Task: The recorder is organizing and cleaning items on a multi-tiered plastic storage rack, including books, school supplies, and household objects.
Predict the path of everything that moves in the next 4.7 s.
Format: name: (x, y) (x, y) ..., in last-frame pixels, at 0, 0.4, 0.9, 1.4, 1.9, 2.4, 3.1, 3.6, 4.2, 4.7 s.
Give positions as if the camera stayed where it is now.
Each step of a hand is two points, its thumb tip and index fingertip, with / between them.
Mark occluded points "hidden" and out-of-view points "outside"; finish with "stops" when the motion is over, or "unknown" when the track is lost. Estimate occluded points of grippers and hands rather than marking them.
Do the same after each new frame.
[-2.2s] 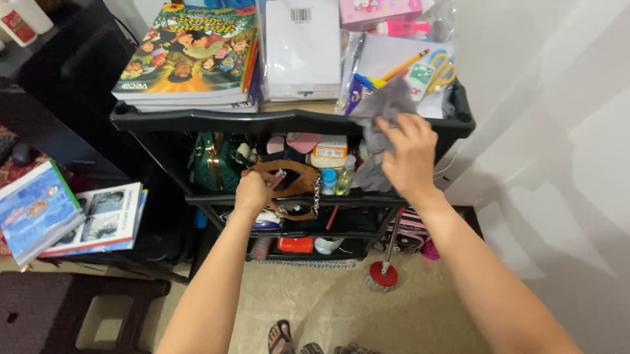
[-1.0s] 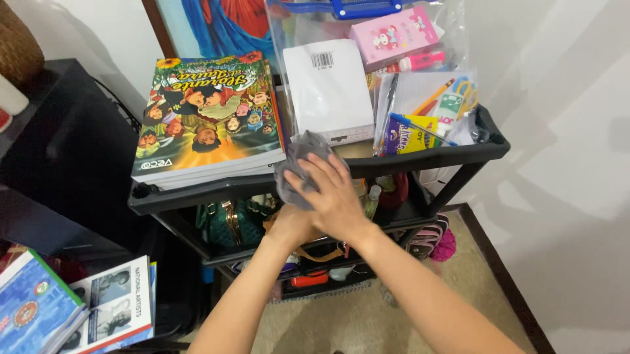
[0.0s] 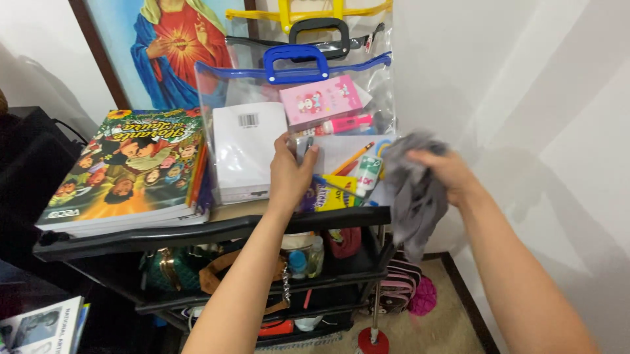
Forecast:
gray cleaning cloth: (413, 192) (400, 205) (400, 196) (381, 199) (260, 180) (256, 184) (359, 224) (389, 202) (312, 231) (413, 189)
small clear pouch of school supplies: (345, 172) (351, 172) (355, 169) (342, 175) (349, 168) (349, 168) (354, 168) (313, 104) (310, 108) (321, 132)
clear envelope bag with blue handle: (293, 123) (293, 123) (293, 123) (293, 123) (311, 118) (311, 122) (302, 121) stops
left hand: (313, 147)/(290, 131) (312, 139)/(310, 145) (301, 150)/(300, 151) (295, 162)/(280, 137) (256, 196)/(223, 137) (241, 181)/(240, 144) (316, 155)/(289, 125) (268, 95)/(256, 96) (264, 97)/(252, 97) (275, 111)/(268, 109)
right hand: (411, 153)/(407, 149) (390, 167)/(385, 159) (400, 155)/(403, 146) (382, 160)/(394, 147) (286, 193)/(255, 160) (274, 197)/(249, 159) (345, 217)/(362, 198) (385, 174)/(408, 148) (275, 200)/(295, 199) (420, 167)/(430, 162)

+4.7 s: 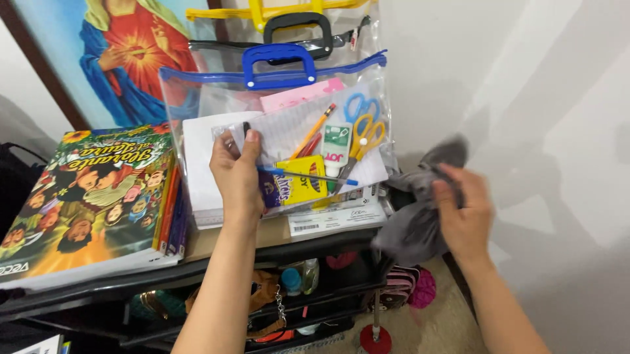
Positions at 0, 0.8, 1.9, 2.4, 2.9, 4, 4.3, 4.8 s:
gray cleaning cloth: (418, 211) (422, 205) (404, 197) (419, 177) (383, 160) (377, 165) (380, 167) (395, 202)
small clear pouch of school supplies: (310, 152) (357, 193) (331, 196) stops
clear envelope bag with blue handle: (276, 128) (276, 128) (294, 144) (296, 137) (294, 138) (291, 134) (290, 139) (284, 138)
left hand: (255, 133)/(246, 130) (322, 169)/(312, 126) (409, 138)/(414, 128) (332, 142)/(337, 125) (198, 150)/(185, 146) (185, 140)/(185, 152) (222, 152)/(174, 134) (276, 171)/(267, 169)
right hand: (426, 187)/(435, 179) (408, 165)/(403, 155) (390, 152)/(384, 149) (425, 142)/(416, 147) (377, 112)/(377, 119) (386, 102)/(391, 114) (397, 113)/(410, 106) (378, 169)/(388, 162)

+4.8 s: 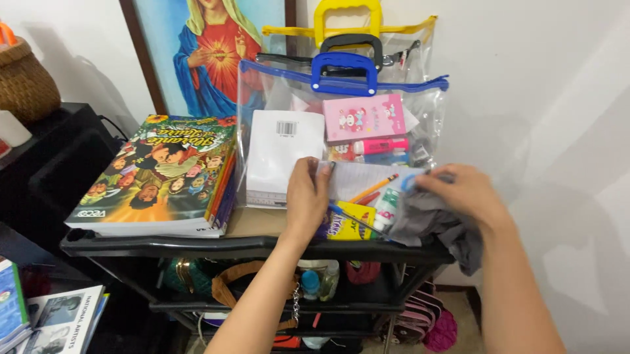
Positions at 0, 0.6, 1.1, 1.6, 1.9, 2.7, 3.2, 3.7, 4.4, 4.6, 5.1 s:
gray cleaning cloth: (433, 218) (432, 225) (419, 249) (330, 234) (358, 241) (249, 305) (162, 324) (75, 306) (165, 161) (202, 141) (234, 177)
small clear pouch of school supplies: (369, 202) (379, 199) (395, 190) stops
clear envelope bag with blue handle: (337, 138) (337, 138) (342, 137) (350, 133) (344, 132) (352, 130) stops
Florante at Laura illustrated book: (159, 170) (159, 170) (159, 170) (159, 170) (159, 170) (159, 170) (159, 170) (159, 170) (159, 170) (159, 170) (172, 158)
left hand: (326, 166)/(317, 164) (321, 172)/(320, 161) (264, 170)/(249, 153) (256, 162)/(252, 161) (256, 203)/(256, 196) (250, 309)/(243, 272) (151, 276)/(165, 265) (96, 275)/(102, 245) (145, 196)/(131, 170) (150, 199)/(122, 166) (196, 216)/(191, 175)
right hand: (421, 182)/(432, 179) (440, 176)/(447, 174) (317, 224)/(330, 219) (246, 217)/(262, 224) (272, 212)/(293, 223) (257, 245)/(254, 245) (168, 317)/(183, 275) (149, 295)/(145, 282) (144, 204)/(158, 174) (179, 166)/(194, 145) (224, 179)/(229, 159)

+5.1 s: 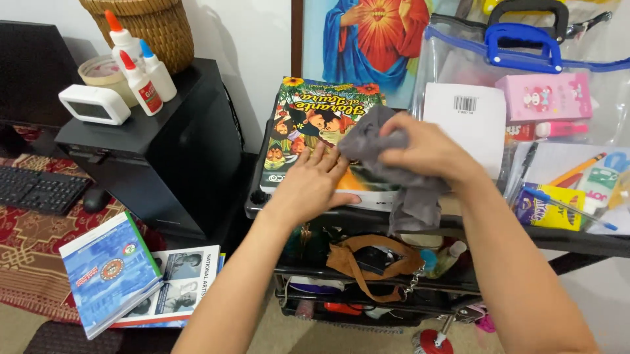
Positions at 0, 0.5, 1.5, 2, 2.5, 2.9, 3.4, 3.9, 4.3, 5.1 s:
gray cleaning cloth: (394, 162) (456, 121) (336, 189) (365, 158) (379, 227) (463, 212) (441, 200) (380, 180) (360, 152) (437, 197)
Florante at Laura illustrated book: (325, 136) (320, 85) (273, 75) (286, 113) (320, 130) (326, 140) (314, 123) (307, 97) (308, 98) (320, 138)
orange science textbook: hidden (338, 144) (338, 144) (338, 144) (338, 144) (339, 145) (340, 147) (352, 111) (357, 104) hidden
left hand: (357, 201)/(344, 156) (290, 104)/(287, 108) (234, 104)/(243, 129) (302, 128)/(303, 111) (346, 185)/(344, 155) (332, 202)/(338, 162) (322, 156)/(345, 134) (313, 132)/(330, 121) (312, 124)/(327, 116) (323, 192)/(338, 172)
right hand: (386, 164)/(385, 142) (489, 100)/(486, 96) (309, 183)/(304, 156) (353, 134)/(350, 114) (412, 241)/(385, 219) (504, 207)/(509, 182) (481, 196)/(501, 178) (315, 157)/(337, 125) (279, 153)/(291, 123) (434, 210)/(447, 198)

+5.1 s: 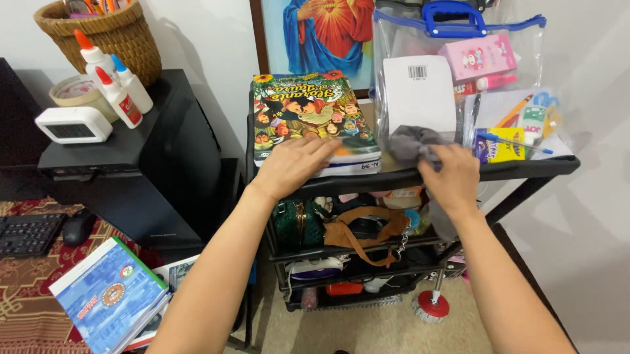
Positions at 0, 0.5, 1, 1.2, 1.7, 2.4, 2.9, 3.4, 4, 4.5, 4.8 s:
gray cleaning cloth: (418, 152) (408, 160) (413, 154) (368, 153) (362, 154) (355, 177) (468, 143) (393, 180) (377, 162) (402, 133) (297, 182)
Florante at Laura illustrated book: (313, 116) (315, 118) (317, 102) (317, 94) (317, 89) (318, 101) (318, 120) (318, 122) (315, 113) (322, 111) (322, 111)
orange science textbook: hidden hidden (326, 129) (326, 109) (315, 92) (322, 119) hidden hidden hidden hidden hidden
dark blue textbook: (340, 167) (340, 167) (336, 143) (331, 123) (333, 113) (338, 134) hidden hidden hidden hidden hidden
left hand: (325, 162)/(336, 141) (294, 178)/(309, 133) (300, 143)/(313, 115) (298, 124)/(309, 92) (293, 113)/(303, 78) (294, 134)/(308, 106) (299, 182)/(297, 144) (314, 174)/(260, 131) (301, 170)/(271, 135) (287, 172)/(260, 146) (275, 196)/(266, 149)
right hand: (418, 163)/(427, 152) (414, 150)/(421, 137) (426, 155)/(441, 139) (367, 178)/(372, 156) (307, 120)/(311, 99) (346, 171)/(359, 163) (445, 128)/(440, 125) (376, 165)/(383, 145) (362, 160)/(384, 145) (401, 106)/(444, 93) (276, 171)/(304, 150)

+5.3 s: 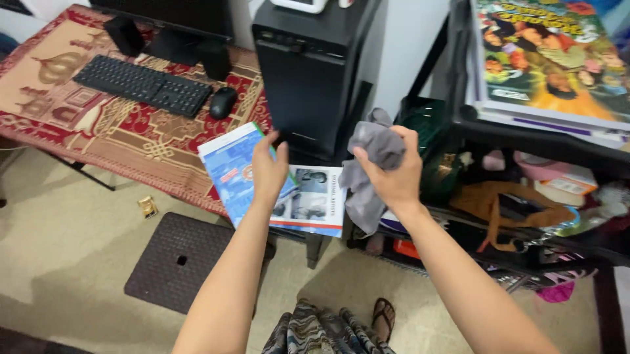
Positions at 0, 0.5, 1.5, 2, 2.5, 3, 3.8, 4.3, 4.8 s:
gray cleaning cloth: (371, 167) (310, 175) hidden hidden hidden (315, 175) stops
blue notebook with green spine: (241, 172) (248, 173) (289, 163) (291, 158) (293, 152) (355, 210) (409, 150) (566, 65) (610, 38)
stack of blue notebooks: (243, 177) (250, 178) (286, 161) (294, 191) (290, 159) (353, 226) (407, 166) (565, 88) (585, 117)
left hand: (285, 145)/(277, 133) (245, 204)/(216, 213) (257, 161)/(259, 162) (272, 199)/(267, 197) (223, 183)/(264, 177) (277, 205)/(299, 210) (328, 185)/(344, 164) (502, 98)/(497, 75) (551, 70)/(545, 39)
right hand: (357, 151)/(388, 132) (289, 206)/(297, 179) (301, 188)/(305, 177) (327, 196)/(325, 193) (334, 190)/(335, 168) (405, 175)/(408, 170) (450, 185)/(461, 143) (619, 82)/(600, 76) (584, 87)/(613, 52)

